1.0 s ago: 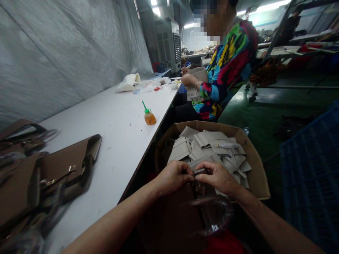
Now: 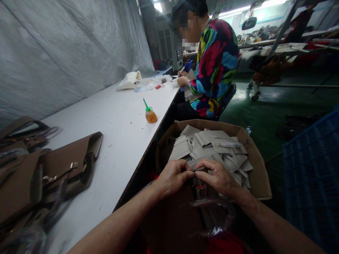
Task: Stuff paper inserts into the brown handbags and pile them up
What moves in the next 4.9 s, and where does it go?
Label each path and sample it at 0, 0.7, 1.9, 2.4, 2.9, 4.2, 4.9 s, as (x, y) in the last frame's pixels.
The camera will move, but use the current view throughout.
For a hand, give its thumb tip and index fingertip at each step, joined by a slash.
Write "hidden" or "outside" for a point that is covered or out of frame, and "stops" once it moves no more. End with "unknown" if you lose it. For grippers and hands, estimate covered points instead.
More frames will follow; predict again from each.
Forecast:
brown handbag with plastic-wrapped handles: (184, 208) (186, 212) (188, 215) stops
left hand: (194, 174)/(190, 176) (192, 179)/(186, 178) (183, 178)/(182, 179) (183, 180)/(182, 181) (172, 189)/(172, 177) (170, 183)/(168, 185) (159, 196)/(160, 186)
right hand: (198, 173)/(197, 174) (203, 172)/(203, 173) (199, 173)/(198, 175) (196, 175)/(196, 175) (193, 175)/(195, 178) (194, 180)/(199, 182) (186, 181)/(193, 183)

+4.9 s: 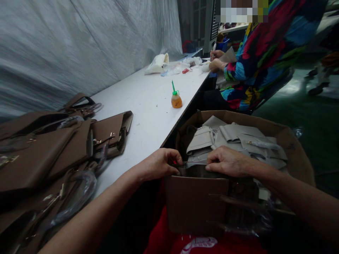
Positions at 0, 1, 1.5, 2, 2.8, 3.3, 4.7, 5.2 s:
brown handbag with plastic-wrapped handles: (208, 202) (212, 203) (210, 203) (211, 204) (207, 208) (211, 209) (213, 158) (192, 166)
left hand: (181, 175)/(183, 167) (186, 168)/(182, 168) (185, 168)/(180, 167) (186, 171)/(181, 167) (177, 178)/(179, 174) (183, 175)/(180, 175) (171, 158)/(181, 151) (163, 165)/(172, 162)
right hand: (208, 169)/(217, 173) (213, 171)/(221, 176) (211, 172)/(219, 177) (197, 172)/(206, 174) (188, 173)/(187, 172) (187, 171)/(192, 174) (242, 136)/(229, 135) unknown

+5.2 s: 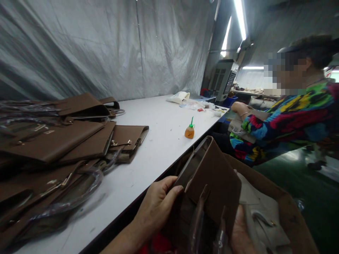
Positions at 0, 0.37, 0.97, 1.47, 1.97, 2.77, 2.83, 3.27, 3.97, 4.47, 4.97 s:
brown handbag with plastic-wrapped handles: (207, 196) (186, 196) (182, 227) (179, 225) (182, 223) (185, 228) (186, 230) (188, 227) (186, 227) (188, 229) (188, 231)
left hand: (182, 186)/(187, 187) (160, 181)/(164, 180) (172, 193)/(175, 197) (170, 197)/(175, 193) (162, 206)/(164, 194) (166, 203)/(165, 199) (166, 202)/(165, 199) (169, 204)/(169, 200) (168, 206)/(167, 202) (171, 207)/(169, 204) (172, 208)/(171, 204)

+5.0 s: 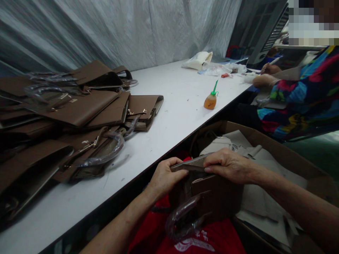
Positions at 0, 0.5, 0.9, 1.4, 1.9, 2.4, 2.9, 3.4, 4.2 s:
brown handbag with plastic-wrapped handles: (204, 193) (204, 192) (203, 191) (206, 189) (206, 188) (204, 188) stops
left hand: (188, 172)/(187, 169) (185, 171)/(185, 167) (183, 170)/(184, 173) (196, 165)/(204, 161) (200, 163)/(201, 164) (199, 160)/(201, 160) (199, 161)/(199, 161) (205, 155)/(203, 155) (207, 156)/(211, 154)
right hand: (207, 168)/(212, 175) (203, 160)/(209, 168) (205, 158)/(209, 163) (208, 157)/(213, 162) (205, 156)/(208, 160) (220, 153)/(221, 157) (217, 150)/(217, 154) (223, 153)/(220, 152) (217, 151)/(221, 155)

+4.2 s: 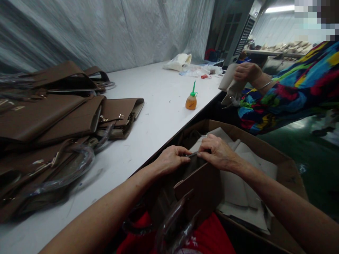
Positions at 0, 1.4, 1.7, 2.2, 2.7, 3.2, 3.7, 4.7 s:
brown handbag with plastic-wrapped handles: (186, 193) (189, 192) (189, 193) (186, 190) (185, 190) (180, 193) (204, 183) (203, 194)
left hand: (189, 161)/(193, 157) (199, 158)/(199, 156) (199, 159)/(199, 158) (201, 155)/(197, 156) (196, 156)/(192, 156) (191, 151)/(189, 151) (187, 139)/(183, 138) (168, 150)/(172, 149)
right hand: (199, 154)/(203, 157) (209, 151)/(210, 154) (208, 150)/(209, 153) (212, 140)/(211, 141) (210, 151)/(206, 151) (187, 165)/(190, 164) (223, 147)/(219, 136) (211, 156)/(199, 148)

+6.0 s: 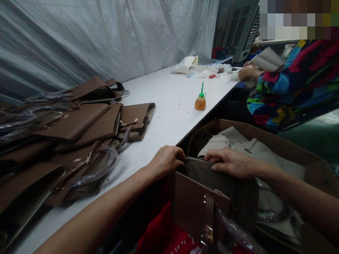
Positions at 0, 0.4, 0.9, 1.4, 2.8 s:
left hand: (183, 165)/(186, 162) (185, 163)/(188, 160) (185, 165)/(187, 165) (186, 163)/(185, 164) (179, 172)/(179, 170)
right hand: (214, 169)/(206, 167) (213, 169)/(206, 167) (207, 164)/(205, 167) (202, 165)/(197, 165) (196, 153)/(199, 161)

